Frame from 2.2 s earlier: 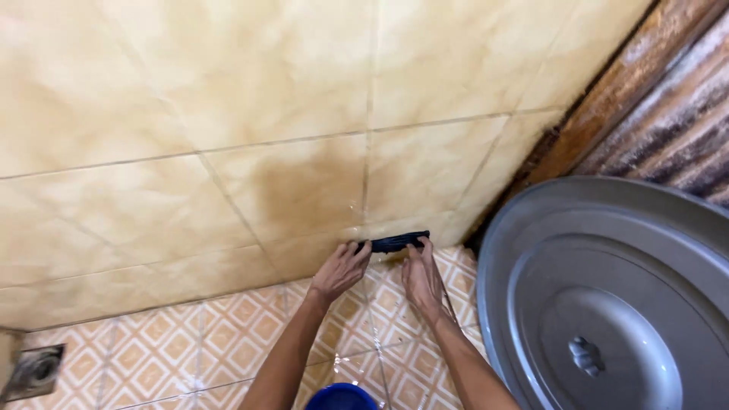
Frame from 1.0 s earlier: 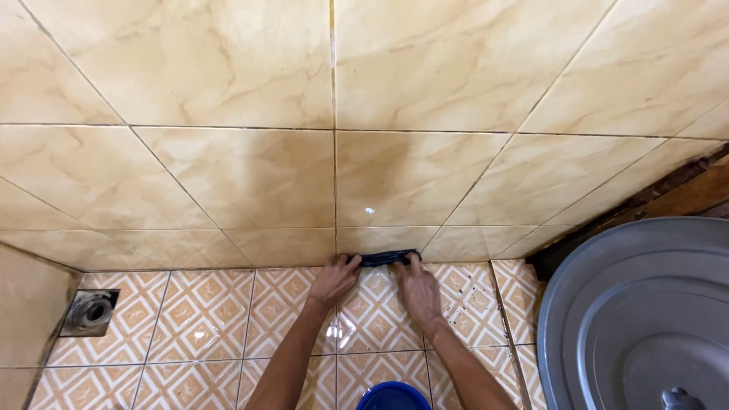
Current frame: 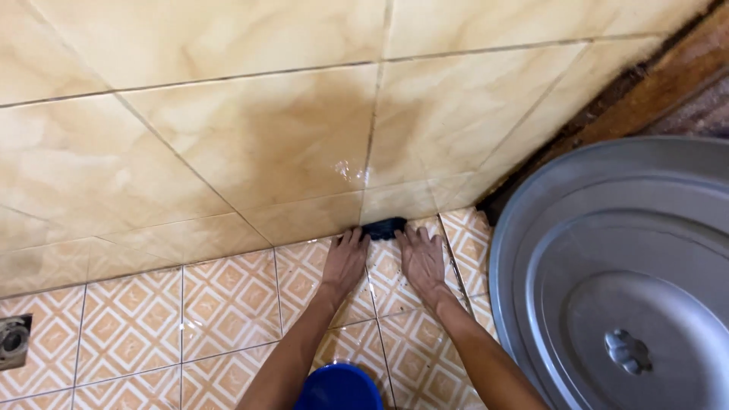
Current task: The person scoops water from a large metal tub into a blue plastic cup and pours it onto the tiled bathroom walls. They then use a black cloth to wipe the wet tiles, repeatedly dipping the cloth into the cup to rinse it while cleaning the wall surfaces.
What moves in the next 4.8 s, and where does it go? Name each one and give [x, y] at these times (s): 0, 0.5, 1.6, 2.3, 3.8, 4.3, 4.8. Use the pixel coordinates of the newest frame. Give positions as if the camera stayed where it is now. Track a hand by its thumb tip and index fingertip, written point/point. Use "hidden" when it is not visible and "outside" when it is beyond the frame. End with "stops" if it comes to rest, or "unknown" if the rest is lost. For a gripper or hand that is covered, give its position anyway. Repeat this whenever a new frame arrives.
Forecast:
black cloth: [383, 229] [361, 236] [416, 224] [198, 264] [390, 208] [236, 227] [216, 260]
left hand: [361, 250]/[368, 238] [344, 259]/[355, 237] [393, 241]/[407, 228] [170, 283]/[191, 265] [362, 225]/[369, 209] [206, 244]/[221, 234] [201, 270]/[197, 276]
right hand: [407, 247]/[395, 233] [380, 251]/[370, 232] [430, 242]/[423, 226] [224, 279]/[205, 265] [414, 219]/[406, 215] [271, 241]/[260, 234] [240, 266]/[256, 261]

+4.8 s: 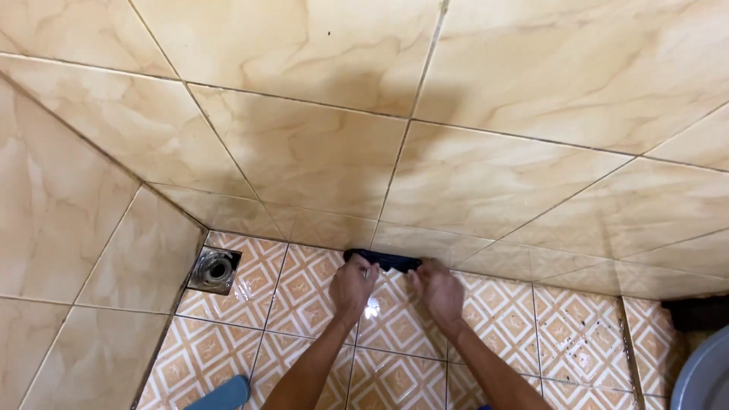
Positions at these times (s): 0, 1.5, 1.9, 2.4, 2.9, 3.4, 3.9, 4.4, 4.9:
black cloth: [387, 261] [312, 243] [308, 243] [243, 210] [237, 217] [182, 198] [104, 139] [60, 86] [139, 157]
left hand: [376, 266]/[368, 269] [286, 240]/[278, 240] [281, 236]/[276, 241] [123, 161]/[137, 168] [223, 231]/[219, 225] [127, 185]/[119, 182] [22, 147]/[6, 128] [11, 83]/outside [121, 170]/[20, 94]
right hand: [408, 275]/[417, 274] [326, 241]/[334, 249] [326, 243]/[331, 253] [256, 195]/[262, 210] [245, 214]/[278, 188] [219, 189]/[217, 170] [158, 123]/[158, 109] [164, 142]/[157, 129] [204, 160]/[201, 150]

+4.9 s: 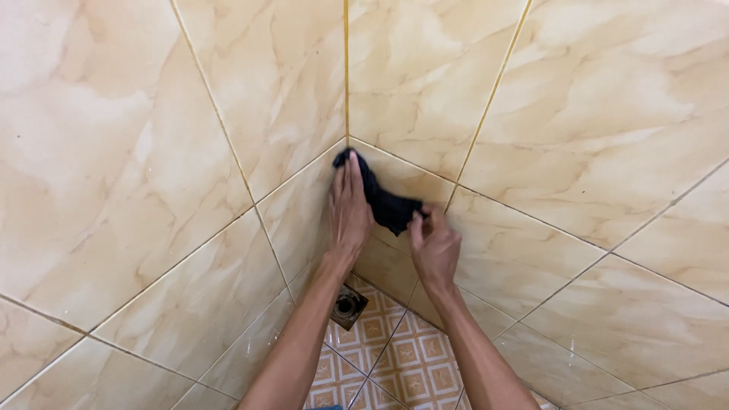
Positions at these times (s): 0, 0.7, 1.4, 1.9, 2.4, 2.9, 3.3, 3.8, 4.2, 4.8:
black cloth: [383, 203] [378, 235] [387, 177] [375, 238] [378, 257] [380, 231] [375, 269] [377, 290] [386, 261] [376, 263]
left hand: [362, 206]/[352, 154] [356, 259]/[348, 214] [369, 187]/[355, 131] [361, 252]/[352, 209] [362, 269]/[349, 229] [361, 238]/[353, 201] [364, 280]/[355, 247] [371, 300]/[349, 277] [370, 264]/[356, 242] [371, 275]/[362, 251]
right hand: [419, 216]/[419, 210] [412, 258]/[399, 245] [438, 202]/[420, 182] [407, 269]/[393, 255] [410, 273]/[397, 262] [415, 261]/[401, 246] [402, 293]/[388, 280] [407, 302]/[390, 288] [413, 272]/[400, 261] [407, 290]/[393, 278]

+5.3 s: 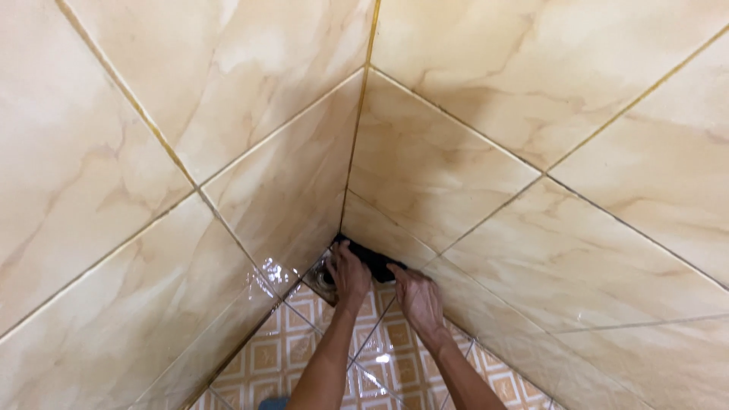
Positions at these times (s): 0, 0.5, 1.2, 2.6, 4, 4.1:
black cloth: [372, 260] [391, 223] [370, 252] [396, 283] [410, 309] [410, 308]
left hand: [358, 266]/[347, 242] [363, 224]/[355, 198] [356, 261]/[347, 232] [381, 278]/[371, 254] [387, 279]/[377, 272] [387, 286]/[383, 276]
right hand: [406, 285]/[390, 265] [434, 237]/[421, 218] [405, 280]/[393, 268] [425, 326]/[415, 290] [438, 334]/[437, 323] [437, 336]/[437, 324]

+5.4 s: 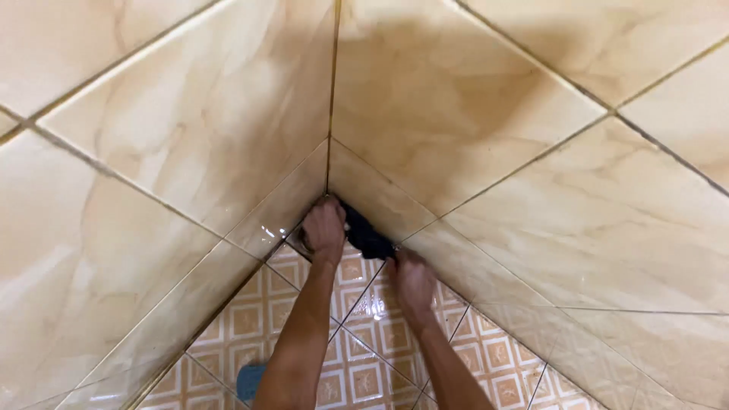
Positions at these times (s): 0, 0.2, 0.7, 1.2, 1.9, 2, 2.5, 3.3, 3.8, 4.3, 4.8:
black cloth: [366, 235] [404, 261] [501, 338] [367, 234] [458, 309] [484, 329] [459, 327] [314, 297] [282, 313] [248, 295] [251, 296]
left hand: [335, 209]/[336, 212] [373, 236]/[374, 243] [465, 304]/[465, 307] [335, 208]/[337, 215] [422, 275]/[421, 281] [450, 296]/[449, 302] [426, 305]/[419, 304] [278, 290]/[287, 293] [265, 327]/[260, 318] [218, 340]/[225, 326] [215, 337]/[217, 332]
right hand: [391, 259]/[399, 257] [430, 282]/[438, 281] [531, 359]/[537, 346] [397, 267]/[397, 247] [491, 333]/[496, 334] [518, 354]/[524, 351] [498, 339]/[498, 332] [346, 291]/[351, 293] [294, 299]/[304, 284] [266, 269]/[276, 273] [285, 256]/[297, 256]

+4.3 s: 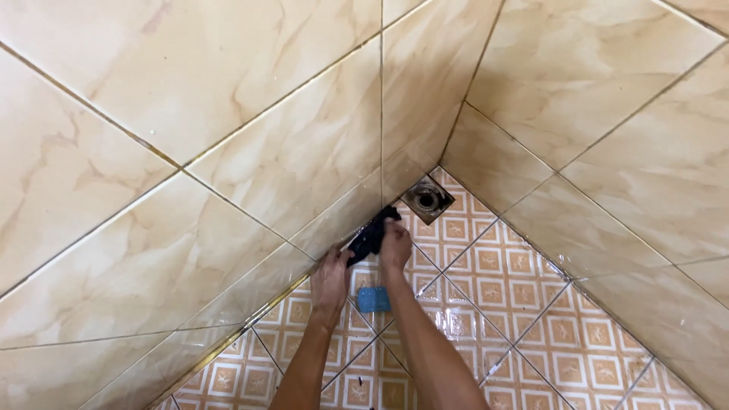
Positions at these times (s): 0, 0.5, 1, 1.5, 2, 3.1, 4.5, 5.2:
black cloth: [370, 236] [372, 237] [367, 232] [365, 234] [371, 231] [372, 229] [364, 242] [359, 247]
left hand: [347, 263]/[353, 254] [347, 258]/[349, 255] [350, 258]/[349, 244] [351, 260]/[348, 239] [356, 265]/[355, 241] [359, 261]/[362, 235] [348, 278]/[350, 248] [347, 274]/[343, 253]
right hand: [385, 219]/[390, 227] [401, 212]/[407, 218] [377, 223]/[389, 210] [377, 223]/[389, 207] [378, 221]/[391, 206] [382, 222]/[393, 204] [391, 214]/[387, 216] [385, 218]/[385, 215]

